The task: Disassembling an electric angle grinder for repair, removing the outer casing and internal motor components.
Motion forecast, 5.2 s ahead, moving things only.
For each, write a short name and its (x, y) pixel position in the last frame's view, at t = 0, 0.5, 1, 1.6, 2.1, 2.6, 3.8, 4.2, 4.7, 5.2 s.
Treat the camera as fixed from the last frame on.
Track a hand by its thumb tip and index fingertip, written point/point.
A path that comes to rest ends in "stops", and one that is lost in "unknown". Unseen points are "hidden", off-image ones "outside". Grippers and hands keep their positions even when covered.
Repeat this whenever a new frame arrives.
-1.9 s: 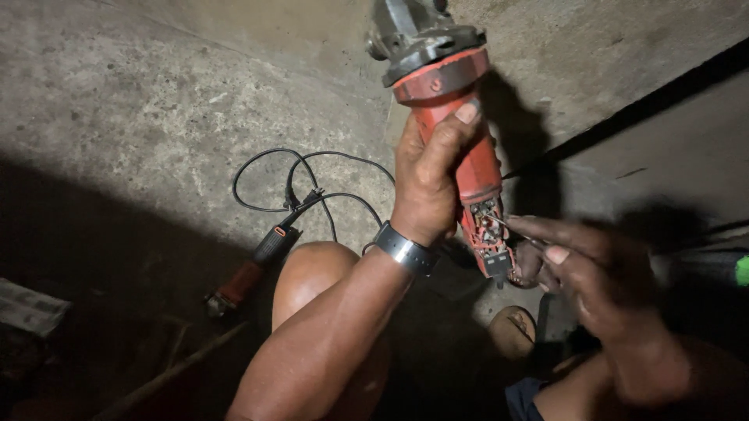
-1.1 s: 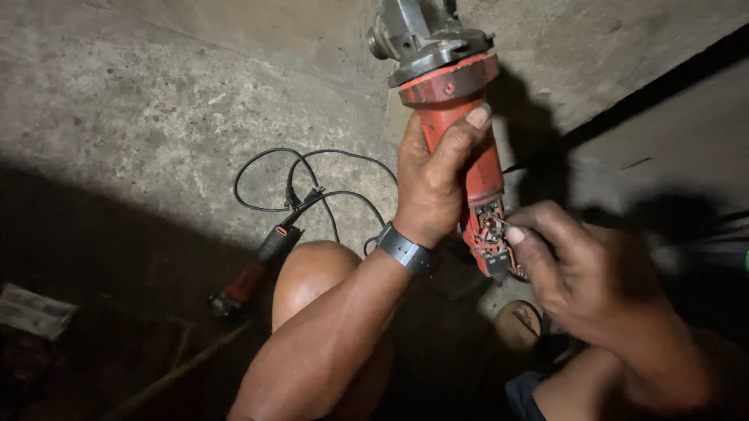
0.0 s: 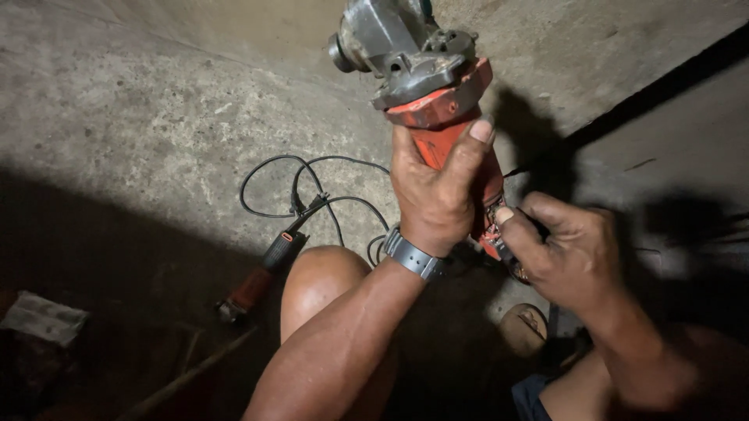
red angle grinder with exposed wiring: (452, 140) (440, 137) (431, 139) (425, 131) (421, 134) (441, 140) (439, 133) (445, 136) stops
left hand: (476, 133)/(449, 109) (466, 134)/(436, 109) (463, 136)/(425, 107) (459, 130)/(419, 107) (425, 120)/(416, 110) (428, 120)/(448, 119) (423, 115)/(452, 112) (435, 120)/(449, 106) (434, 119)/(449, 106) (428, 115)/(454, 108)
right hand: (512, 221)/(522, 244) (510, 212)/(514, 244) (513, 201)/(505, 233) (510, 199)/(504, 229) (532, 214)/(522, 217) (517, 229)/(511, 204) (508, 211)/(495, 218) (518, 219)/(507, 193) (542, 226)/(527, 197) (544, 251)/(532, 223)

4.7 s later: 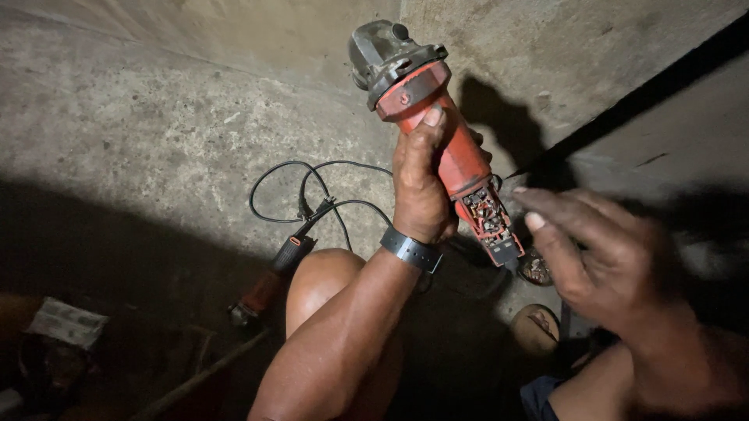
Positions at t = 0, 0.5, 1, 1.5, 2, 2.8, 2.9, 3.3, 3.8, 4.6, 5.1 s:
thin metal pick tool: hidden hidden (590, 223) (578, 227) (558, 260) (546, 258) (548, 255) (544, 252) (549, 235) stops
right hand: (541, 226)/(524, 198) (545, 251)/(532, 223) (616, 214)/(566, 212) (596, 273)/(553, 228) (557, 268)/(543, 247) (532, 265)/(516, 245) (533, 263)/(517, 244) (532, 257)/(516, 238) (543, 244)/(529, 228) (550, 243)/(532, 231) (547, 250)/(528, 236)

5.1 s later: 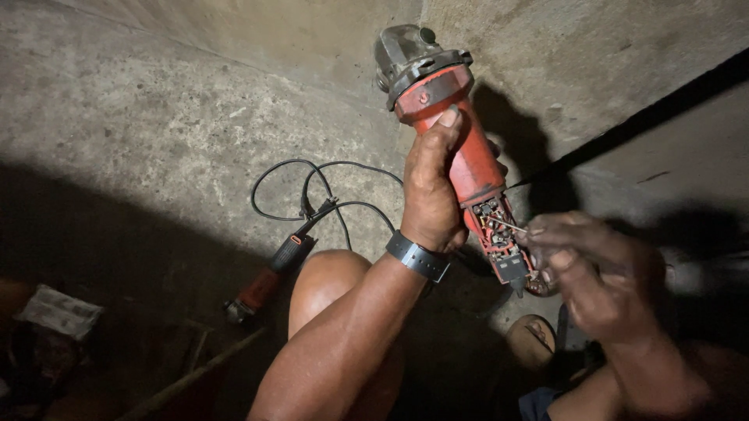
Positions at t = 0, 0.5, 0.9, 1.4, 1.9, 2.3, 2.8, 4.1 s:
red angle grinder with exposed wiring: (460, 147) (468, 150) (466, 151) (466, 152) (485, 163) (487, 164) (493, 163) (498, 174)
thin metal pick tool: (562, 246) (551, 290) (539, 295) (573, 272) (580, 248) (572, 255) (578, 234) (570, 225)
left hand: (444, 125)/(468, 118) (455, 128)/(476, 121) (454, 131)/(472, 120) (454, 131)/(471, 118) (474, 135)/(496, 135) (480, 136)/(499, 137) (488, 141)/(501, 136) (492, 143)/(514, 148)
right hand: (557, 258)/(539, 243) (535, 288)/(540, 297) (511, 277)/(513, 275) (549, 267)/(548, 270) (560, 252)/(561, 232) (548, 259)/(543, 245) (559, 242)/(565, 225) (555, 237)/(558, 224)

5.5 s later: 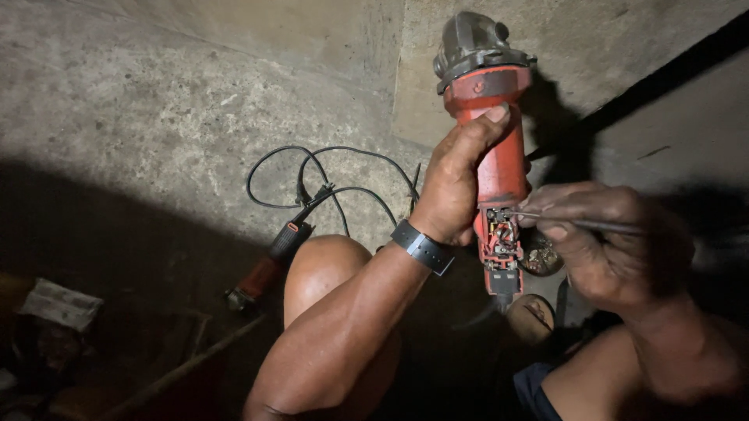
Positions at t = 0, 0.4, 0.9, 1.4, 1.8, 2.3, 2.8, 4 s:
red angle grinder with exposed wiring: (496, 150) (502, 153) (488, 146) (453, 134) (422, 114) (408, 115) (441, 118) (465, 132)
thin metal pick tool: (573, 222) (570, 219) (579, 209) (597, 195) (565, 207) (580, 182) (545, 229) (529, 231)
left hand: (489, 119)/(512, 125) (499, 127)/(517, 130) (481, 118)/(499, 115) (435, 110)/(451, 97) (393, 104)/(417, 86) (371, 95)/(417, 85) (419, 85)/(453, 86) (451, 101)/(477, 101)
right hand: (547, 228)/(528, 222) (546, 230)/(544, 220) (569, 217)/(554, 204) (606, 210)/(581, 219) (573, 223)/(573, 196) (619, 245)/(586, 216) (575, 259)/(620, 243) (547, 257)/(546, 237)

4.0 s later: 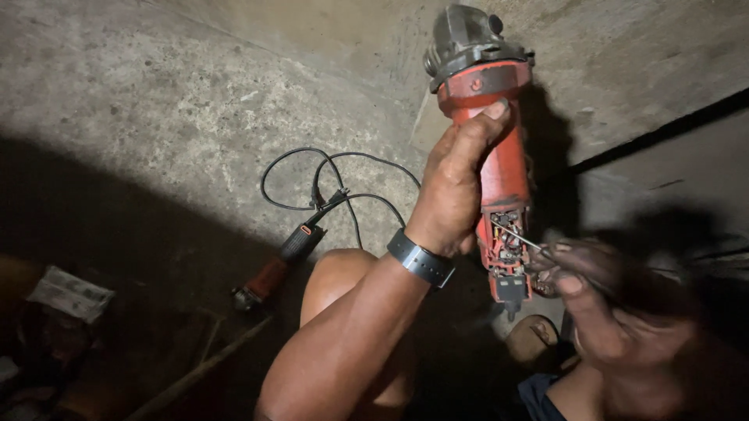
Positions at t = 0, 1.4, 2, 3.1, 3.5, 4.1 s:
red angle grinder with exposed wiring: (495, 150) (504, 148) (506, 148) (493, 141) (483, 132) (493, 133)
thin metal pick tool: (550, 254) (532, 228) (534, 231) (533, 233) (543, 247) (541, 263)
left hand: (486, 118)/(508, 119) (507, 128)/(507, 126) (508, 130)/(507, 126) (488, 119)/(499, 118) (491, 122)/(500, 116) (502, 129)/(507, 108)
right hand: (566, 281)/(568, 261) (526, 246)/(531, 258) (526, 248)/(534, 262) (529, 251)/(529, 250) (553, 263)/(554, 254) (552, 282)/(558, 250)

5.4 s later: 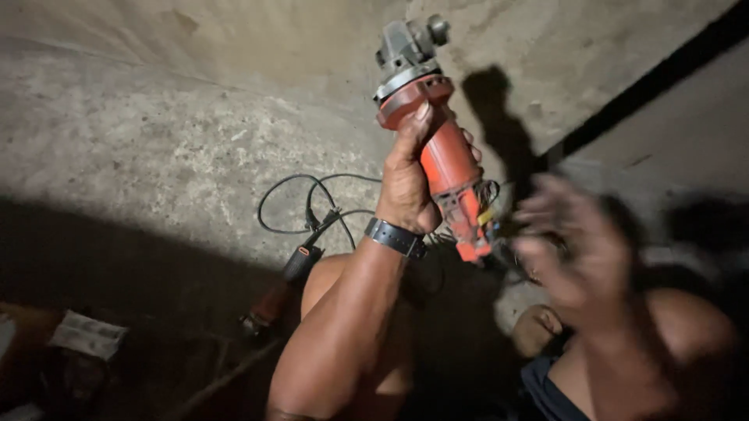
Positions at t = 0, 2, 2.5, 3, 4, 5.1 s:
red angle grinder with exposed wiring: (439, 143) (400, 152) (394, 154) (390, 149) (391, 150) (386, 146)
thin metal pick tool: hidden (524, 234) (525, 235) (518, 243) stops
left hand: (423, 113)/(446, 117) (356, 127)/(432, 127) (349, 130)/(425, 126) (346, 128)/(421, 126) (348, 129)/(418, 119) (344, 137)/(411, 116)
right hand: (526, 242)/(545, 190) (560, 223)/(530, 238) (562, 215)/(540, 211) (542, 263)/(548, 273) (536, 289)/(526, 276) (535, 285)/(530, 254)

